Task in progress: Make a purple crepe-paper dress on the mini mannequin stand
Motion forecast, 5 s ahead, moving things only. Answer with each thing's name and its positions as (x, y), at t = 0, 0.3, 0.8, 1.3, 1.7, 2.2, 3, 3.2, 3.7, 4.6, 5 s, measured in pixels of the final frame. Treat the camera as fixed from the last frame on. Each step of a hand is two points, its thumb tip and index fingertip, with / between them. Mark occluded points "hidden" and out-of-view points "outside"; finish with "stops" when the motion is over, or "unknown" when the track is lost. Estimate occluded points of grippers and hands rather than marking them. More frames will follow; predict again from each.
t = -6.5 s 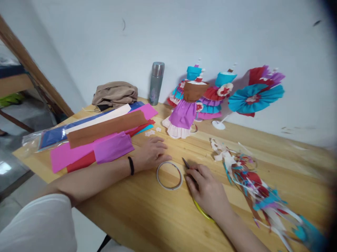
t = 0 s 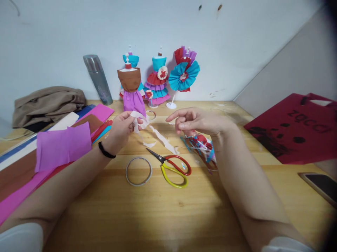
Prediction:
pale pink crepe-paper strip: (154, 130) (149, 124) (159, 130) (152, 138) (151, 130) (154, 142) (149, 135) (147, 130) (148, 128) (147, 123) (146, 128)
left hand: (138, 116)/(138, 117) (142, 117)/(142, 118) (150, 139)/(151, 120) (154, 134)/(144, 137) (133, 123)/(127, 123) (154, 136)/(154, 133) (138, 138)/(132, 139) (132, 132)/(126, 135) (131, 132)/(125, 134) (126, 130)/(119, 132) (126, 124)/(118, 126)
right hand: (176, 129)/(168, 123) (155, 135)/(151, 127) (167, 127)/(168, 125) (155, 141)/(155, 139) (161, 140)/(161, 138) (156, 145)/(157, 147) (163, 140)/(166, 139) (164, 135)/(171, 136) (171, 129)/(177, 132) (171, 124)/(177, 128) (172, 128)/(172, 127)

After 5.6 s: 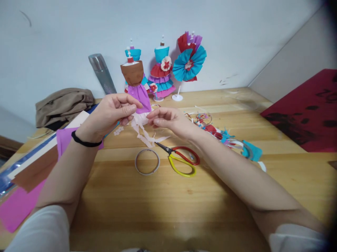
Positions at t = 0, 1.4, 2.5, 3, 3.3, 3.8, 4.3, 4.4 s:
pale pink crepe-paper strip: (141, 121) (152, 117) (149, 112) (160, 132) (162, 129) (159, 123) stops
left hand: (141, 109)/(140, 109) (134, 114)/(125, 121) (120, 106)/(118, 108) (144, 123)/(150, 116) (165, 129)/(160, 135) (158, 126)/(151, 133) (152, 136)/(146, 138) (151, 136)/(145, 138)
right hand: (150, 123)/(147, 120) (171, 122)/(173, 123) (178, 120)/(183, 120) (171, 120)/(173, 123) (168, 127)/(171, 128) (172, 115)/(178, 117) stops

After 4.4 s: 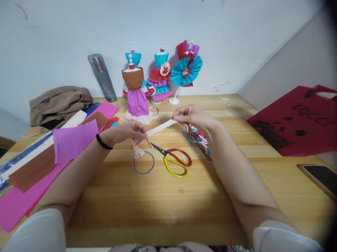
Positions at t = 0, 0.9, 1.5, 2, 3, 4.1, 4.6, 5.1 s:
red and yellow handled scissors: (171, 157) (171, 157) (171, 157) (169, 157) (179, 141) (174, 147) (175, 152) (173, 161)
pale pink crepe-paper strip: (157, 130) (155, 135) (158, 132) (151, 131) (150, 128) (152, 138) (143, 133) (141, 133)
left hand: (149, 140)/(143, 141) (144, 140)/(137, 144) (161, 138)/(156, 140) (156, 133)/(154, 135) (153, 134)/(153, 132) (157, 141)/(161, 128) (149, 124)/(150, 115) (147, 118)/(148, 111)
right hand: (171, 120)/(174, 120) (167, 123)/(168, 124) (164, 123)/(164, 125) (173, 156)/(161, 149) (180, 154)/(174, 141) (170, 152)/(170, 149) (173, 157)/(173, 152) (167, 143)/(164, 143)

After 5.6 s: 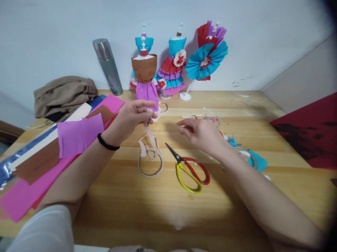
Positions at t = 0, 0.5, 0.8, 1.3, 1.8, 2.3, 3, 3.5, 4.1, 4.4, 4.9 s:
red and yellow handled scissors: (184, 166) (184, 166) (184, 166) (184, 166) (184, 166) (184, 166) (187, 159) (191, 148) (182, 153) (179, 149) (177, 148)
pale pink crepe-paper strip: (149, 132) (160, 132) (167, 132) (164, 133) (164, 131) (160, 132) (163, 131) (163, 128) stops
left hand: (157, 114)/(157, 106) (151, 108)/(155, 111) (156, 113)/(159, 125) (169, 130)/(164, 133) (169, 135)/(166, 135) (165, 126)/(162, 128) (165, 131)/(165, 120) (165, 131)/(165, 117) (165, 131)/(165, 118) (167, 133)/(167, 117) (167, 133)/(165, 119)

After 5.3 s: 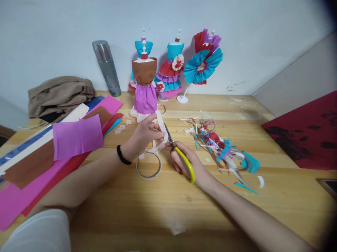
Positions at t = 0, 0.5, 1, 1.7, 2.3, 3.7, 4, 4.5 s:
red and yellow handled scissors: (176, 150) (176, 149) (177, 150) (175, 150) (175, 151) (186, 163) stops
pale pink crepe-paper strip: (163, 128) (163, 128) (164, 130) (164, 130) (164, 130) (160, 128) (168, 136) (171, 133)
left hand: (166, 135)/(165, 120) (166, 134)/(166, 123) (166, 132)/(163, 117) (165, 133)/(162, 118) (166, 133)/(162, 118) (163, 122)/(162, 113) (161, 118)/(160, 122) (176, 136)/(171, 140)
right hand: (167, 153)/(166, 149) (166, 153)/(166, 150) (175, 151)/(167, 150) (169, 150)/(166, 151) (167, 152)/(165, 152) (160, 138)/(160, 137) (174, 124)/(175, 128) (171, 125)/(174, 127)

